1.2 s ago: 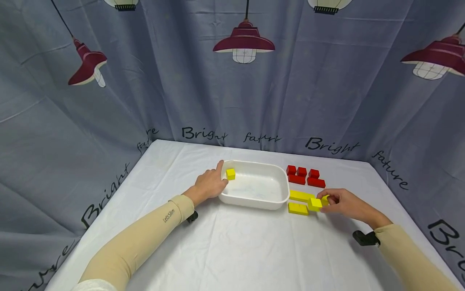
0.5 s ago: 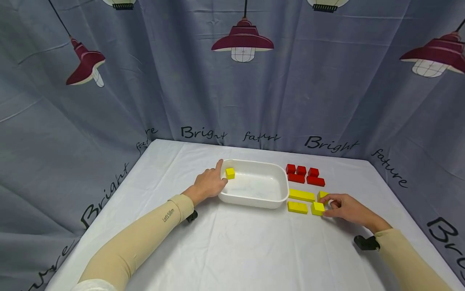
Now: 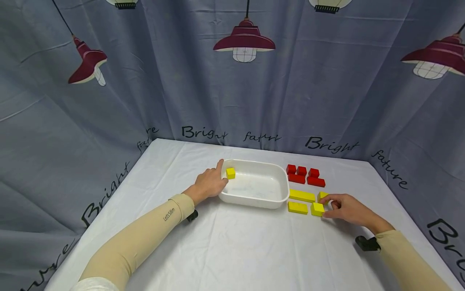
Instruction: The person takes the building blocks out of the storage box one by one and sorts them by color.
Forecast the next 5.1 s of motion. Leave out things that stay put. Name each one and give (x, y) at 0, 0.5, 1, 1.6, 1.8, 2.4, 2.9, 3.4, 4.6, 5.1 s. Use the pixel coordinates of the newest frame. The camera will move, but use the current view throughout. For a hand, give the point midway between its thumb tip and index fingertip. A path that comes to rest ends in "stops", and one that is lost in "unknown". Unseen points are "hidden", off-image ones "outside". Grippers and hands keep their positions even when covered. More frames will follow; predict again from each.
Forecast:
yellow cube block: (230, 173) (230, 173) (230, 173) (230, 173) (230, 173) (230, 173) (230, 173) (230, 173) (238, 176) (250, 175)
right hand: (326, 210) (319, 199) (298, 188) (274, 178) (269, 177) (257, 172) (248, 172) (240, 172) (246, 176) (258, 174)

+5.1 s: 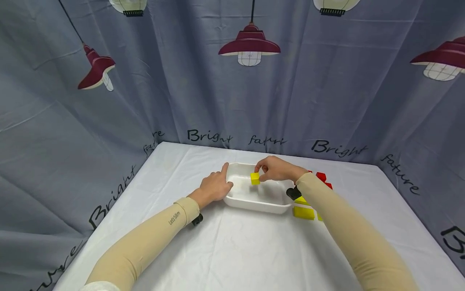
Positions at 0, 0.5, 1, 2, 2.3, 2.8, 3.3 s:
yellow cube block: (255, 179) (270, 178) (288, 182) (321, 194) (330, 200) (340, 208) (340, 218)
right hand: (262, 178) (278, 178) (297, 181) (331, 194) (339, 199) (350, 209) (350, 217)

